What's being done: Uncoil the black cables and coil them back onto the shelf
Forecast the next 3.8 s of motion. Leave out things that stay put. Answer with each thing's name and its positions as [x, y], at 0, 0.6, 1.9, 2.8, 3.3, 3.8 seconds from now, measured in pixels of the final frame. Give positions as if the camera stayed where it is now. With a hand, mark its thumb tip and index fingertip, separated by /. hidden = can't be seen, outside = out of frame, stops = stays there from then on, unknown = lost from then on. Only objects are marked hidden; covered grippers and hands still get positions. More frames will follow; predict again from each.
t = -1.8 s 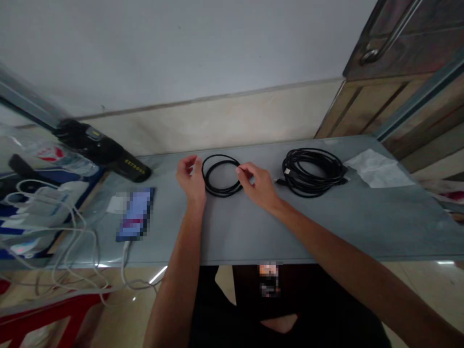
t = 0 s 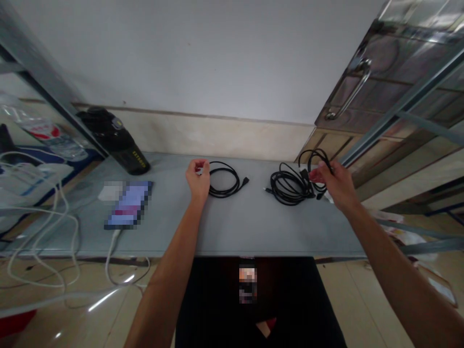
black cable: [316, 171] [443, 125] [296, 222] [243, 182] [226, 179] [224, 179]
left hand: [207, 160]/[206, 163] [246, 179]/[241, 169] [185, 217]/[203, 208] [231, 173]/[226, 174] [209, 174]/[206, 169] [194, 166]/[195, 165]
right hand: [319, 160]/[318, 171] outside [432, 229]/[403, 234] [239, 208]/[239, 209] [246, 220]/[242, 214] [260, 287]/[258, 287]

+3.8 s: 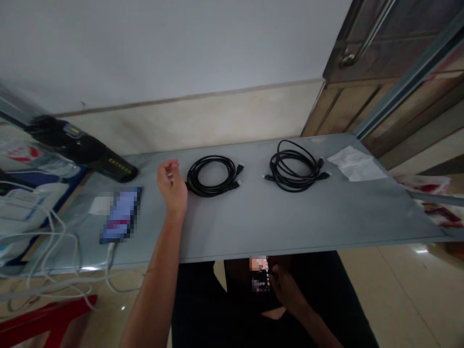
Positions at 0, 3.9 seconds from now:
right hand: [272, 276]/[271, 276] [317, 244]/[313, 229]

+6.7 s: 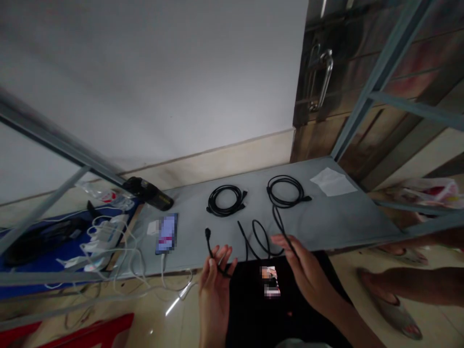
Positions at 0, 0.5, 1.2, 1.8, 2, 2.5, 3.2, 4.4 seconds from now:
black cable: [255, 242] [259, 246] [221, 195] [220, 200] stops
black cable: [286, 191] [286, 191] [286, 191] [286, 191] [286, 191] [285, 194] [289, 227] [279, 240]
left hand: [213, 257]/[217, 248] [258, 260]/[257, 246] [211, 195]/[212, 201] [217, 235]/[214, 228] [218, 237]/[218, 230] [217, 239]/[219, 234] [229, 241]/[229, 236] [205, 260]/[215, 252]
right hand: [286, 251]/[275, 240] [257, 281]/[251, 273] [311, 273]/[305, 264] [299, 276]/[293, 277] [296, 254]/[293, 251] [281, 209]/[285, 207] [280, 244]/[280, 240] unknown

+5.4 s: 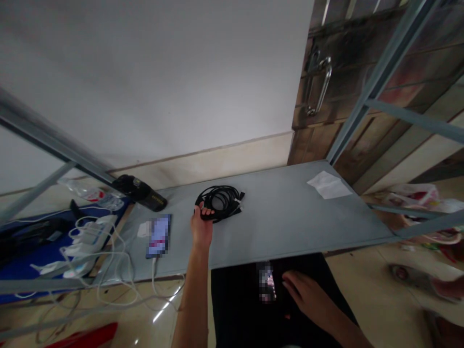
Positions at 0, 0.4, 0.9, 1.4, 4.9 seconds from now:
black cable: [219, 202] [218, 205] [218, 205] [221, 205] [214, 178]
left hand: [197, 201]/[204, 203] [207, 213]/[193, 208] [204, 215]/[198, 208] [208, 216]/[200, 207] [227, 189]/[222, 184]
right hand: [287, 284]/[281, 282] [276, 287]/[269, 276] [274, 290]/[265, 280] [272, 292]/[265, 283] unknown

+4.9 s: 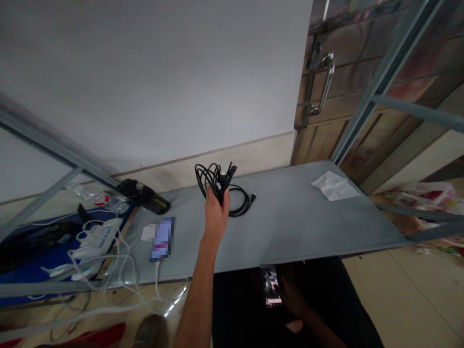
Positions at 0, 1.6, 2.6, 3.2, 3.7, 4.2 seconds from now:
black cable: [215, 182] [258, 217] stops
left hand: [229, 193]/[224, 187] [227, 229]/[225, 221] [215, 238]/[213, 235] stops

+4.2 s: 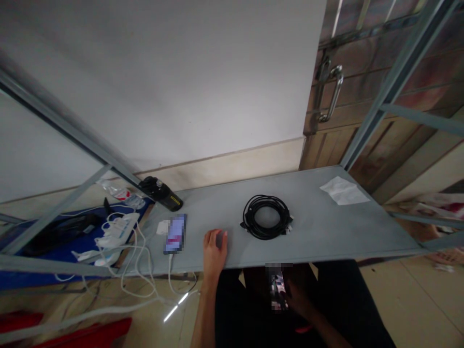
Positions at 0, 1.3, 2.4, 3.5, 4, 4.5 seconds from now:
black cable: [267, 218] [286, 213] [290, 208] stops
black cable: [266, 217] [286, 211] [288, 209] [331, 200] [268, 260] [288, 250]
left hand: [226, 234]/[224, 231] [265, 226]/[264, 214] [226, 232]/[227, 229] [239, 240]/[241, 235] [255, 261]/[262, 254] [243, 262]/[249, 261]
right hand: [279, 294]/[282, 282] [284, 282]/[284, 288] [280, 230]/[286, 223] [338, 201]/[327, 213] [297, 280]/[283, 270] unknown

